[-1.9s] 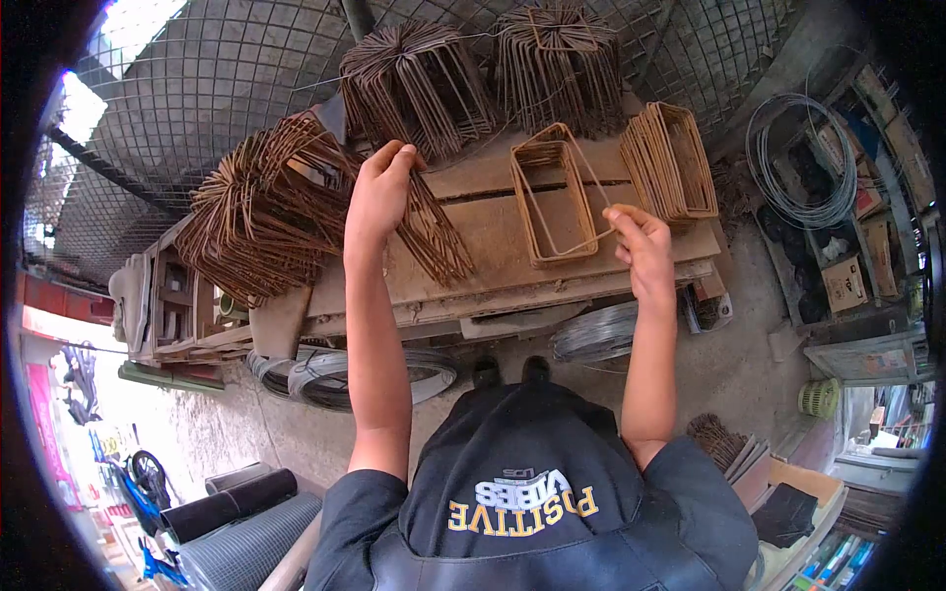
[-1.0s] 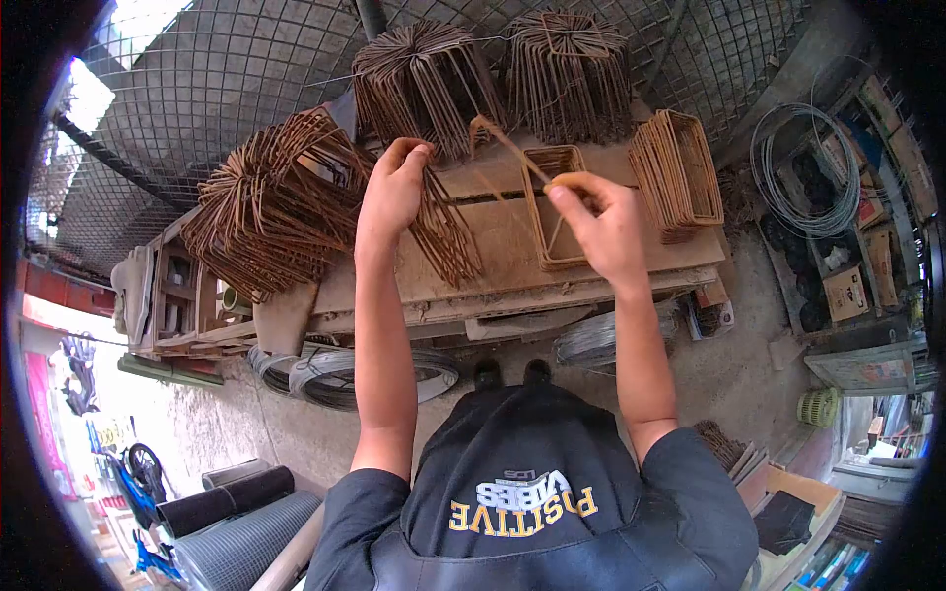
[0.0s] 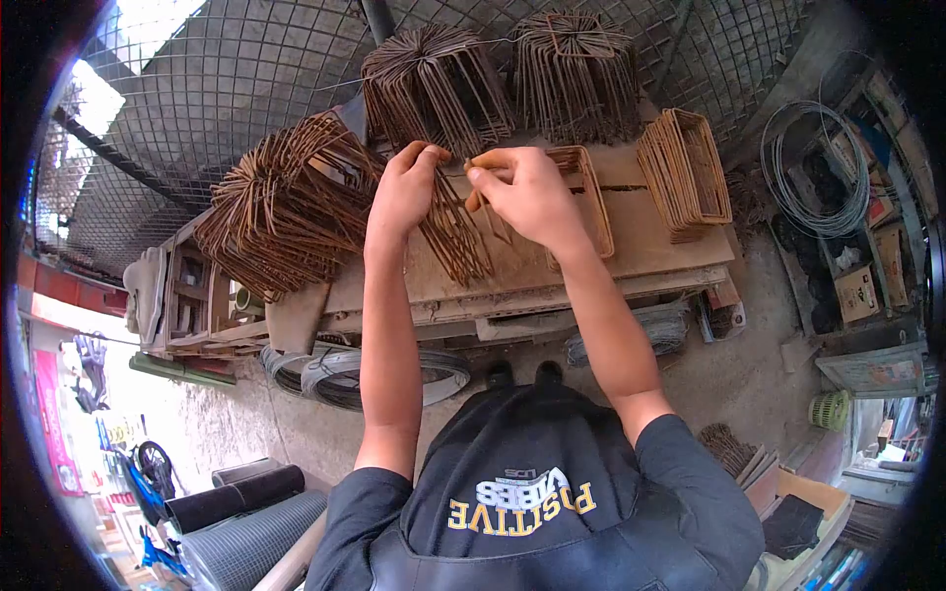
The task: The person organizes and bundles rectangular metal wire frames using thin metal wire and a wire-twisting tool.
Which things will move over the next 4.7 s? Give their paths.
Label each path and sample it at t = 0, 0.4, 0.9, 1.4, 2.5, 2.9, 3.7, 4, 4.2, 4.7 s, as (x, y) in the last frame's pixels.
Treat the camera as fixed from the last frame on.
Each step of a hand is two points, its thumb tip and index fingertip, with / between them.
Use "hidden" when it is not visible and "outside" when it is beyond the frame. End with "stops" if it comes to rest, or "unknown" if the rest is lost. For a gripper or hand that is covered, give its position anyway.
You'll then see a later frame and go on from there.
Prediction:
rusty rectangular wire frame: (489, 204) (469, 217) hidden hidden hidden hidden hidden hidden hidden hidden
rusty rectangular wire frame: (578, 201) (578, 201) (578, 201) (578, 201) (571, 204) (575, 194) (530, 177) (524, 207) (531, 198) (477, 200)
left hand: (432, 146)/(441, 157) (431, 145)/(439, 156) (437, 146)/(442, 159) (440, 149)/(446, 159) (419, 161)/(420, 167) (419, 161)/(419, 168) (425, 160)/(425, 165) (427, 158)/(425, 164) (427, 157)/(428, 165) (449, 144)/(443, 149)
right hand: (469, 167)/(470, 162) (450, 167)/(455, 161) (457, 240)/(457, 218) (443, 241)/(447, 216) (605, 237)/(615, 244) (618, 218)/(621, 225) (572, 179)/(573, 173) (531, 180)/(539, 179) (510, 157)/(524, 158) (444, 139)/(469, 156)

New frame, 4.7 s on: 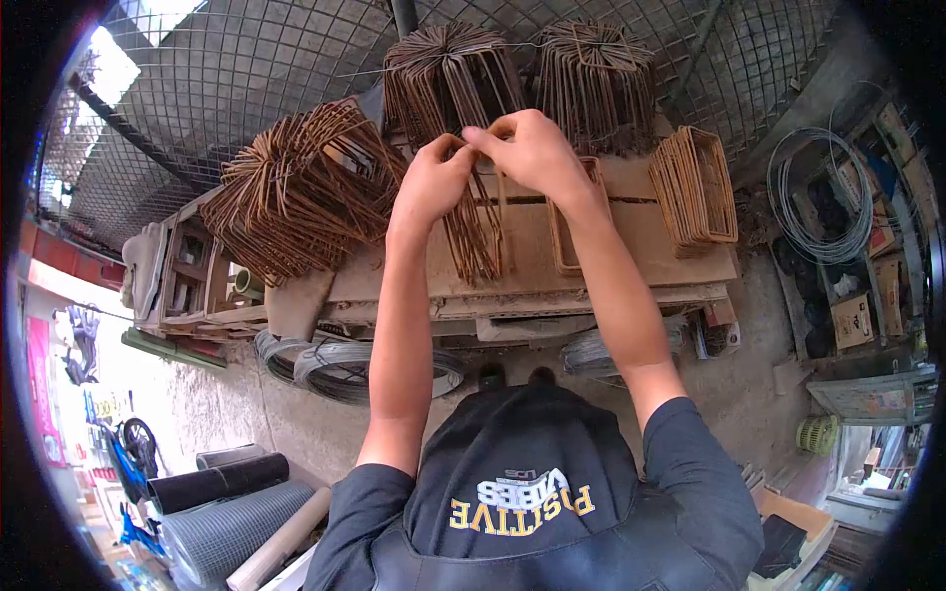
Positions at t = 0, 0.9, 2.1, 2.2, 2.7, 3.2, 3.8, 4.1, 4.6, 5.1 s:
rusty rectangular wire frame: (582, 213) (582, 213) (582, 213) (582, 213) (582, 213) (595, 202) (606, 123) (559, 163) (538, 213) (538, 209)
left hand: (472, 142)/(464, 146) (478, 137)/(470, 144) (453, 140)/(461, 158) (448, 140)/(457, 158) (441, 143)/(445, 159) (439, 144)/(446, 160) (444, 144)/(448, 163) (444, 143)/(451, 159) (446, 143)/(449, 160) (453, 142)/(456, 157)
right hand: (468, 136)/(490, 155) (471, 231)/(477, 210) (564, 219)/(569, 207) (592, 224)/(606, 208) (614, 244)/(620, 241) (638, 210)/(635, 211) (654, 156)/(657, 147) (606, 167)/(610, 155) (550, 184)/(558, 174) (509, 172)/(514, 145)

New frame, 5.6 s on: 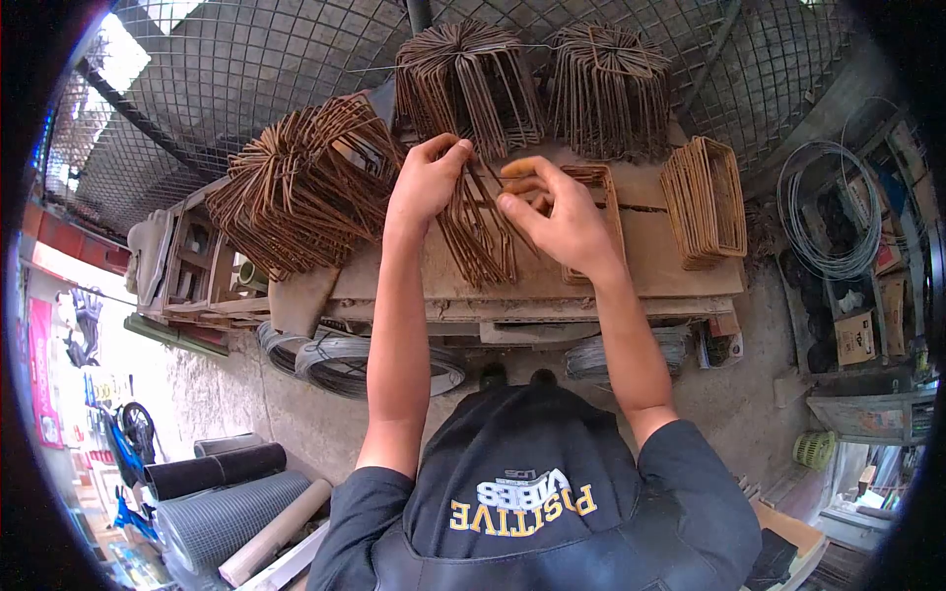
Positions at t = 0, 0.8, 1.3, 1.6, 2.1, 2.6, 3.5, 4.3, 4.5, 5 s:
bunch of rusty rectangular wire frames: (476, 222) (477, 211) (480, 208) (475, 205) (473, 203) (473, 211) (479, 224) stops
right hand: (502, 200)/(509, 169) (478, 236)/(484, 206) (477, 229)/(481, 211) (476, 238)/(483, 215) (465, 220)/(474, 206) (460, 224)/(459, 221) (482, 212)/(471, 215) (481, 219)/(473, 212) (481, 212)/(475, 212) (465, 207)/(456, 213)

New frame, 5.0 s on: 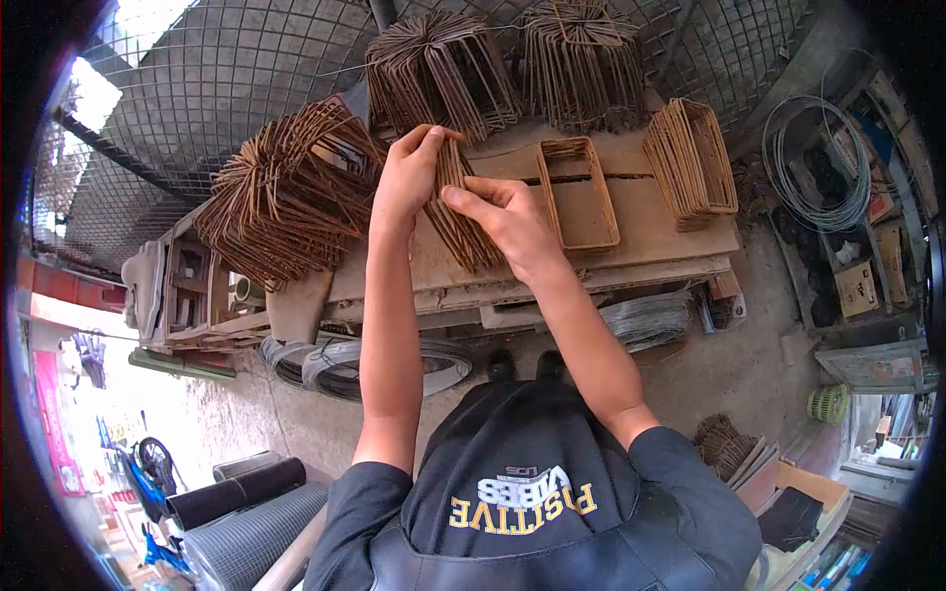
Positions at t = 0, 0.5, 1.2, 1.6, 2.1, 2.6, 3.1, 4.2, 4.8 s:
rusty rectangular wire frame: (578, 192) (578, 192) (578, 192) (577, 193) (583, 196) (645, 166) (566, 153) (501, 192) (488, 191)
left hand: (440, 128)/(458, 139) (435, 126)/(451, 140) (460, 130)/(461, 142) stops
right hand: (449, 189)/(441, 197) (436, 196)/(428, 201) (584, 216)/(585, 204) (613, 229)/(623, 234) (628, 226)/(629, 229) (679, 202)/(673, 204) (618, 157)/(619, 154) (504, 180)/(497, 167) (499, 200)/(490, 189)

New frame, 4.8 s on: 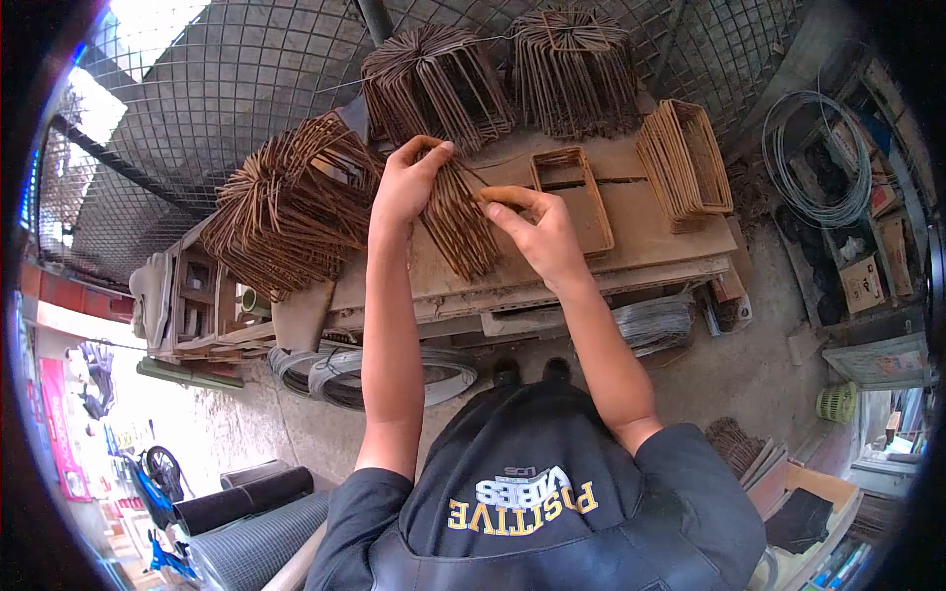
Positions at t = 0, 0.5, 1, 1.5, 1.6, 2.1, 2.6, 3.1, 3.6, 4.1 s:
rusty rectangular wire frame: (573, 201) (573, 201) (573, 201) (573, 201) (573, 201) (573, 201) (578, 197) (619, 156) (545, 188) (494, 198)
right hand: (488, 208)/(480, 197) (480, 204)/(473, 188) (469, 202)/(462, 194) (468, 215)/(472, 198) (475, 217)/(478, 198) (600, 230)/(617, 218) (621, 212)/(620, 215) (661, 176)/(661, 175) (562, 159)/(566, 154) (481, 149)/(506, 147)

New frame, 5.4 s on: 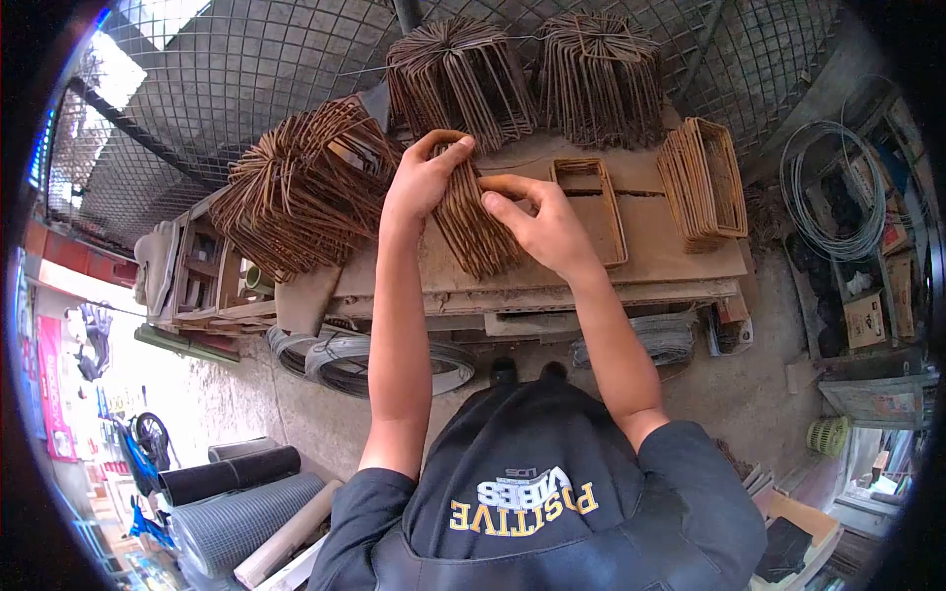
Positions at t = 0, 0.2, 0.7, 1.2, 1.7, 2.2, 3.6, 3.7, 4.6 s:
rusty rectangular wire frame: (590, 211) (590, 211) (590, 211) (590, 211) (590, 211) (590, 211) (595, 209) (607, 210) (575, 182)
right hand: (487, 199)/(484, 186) (477, 192)/(475, 175) (482, 197)/(474, 180) (486, 193)/(478, 187) (497, 195)/(487, 186) (480, 183)/(476, 173) (633, 226)/(630, 234) (643, 219)/(638, 227) (612, 186)/(616, 183)

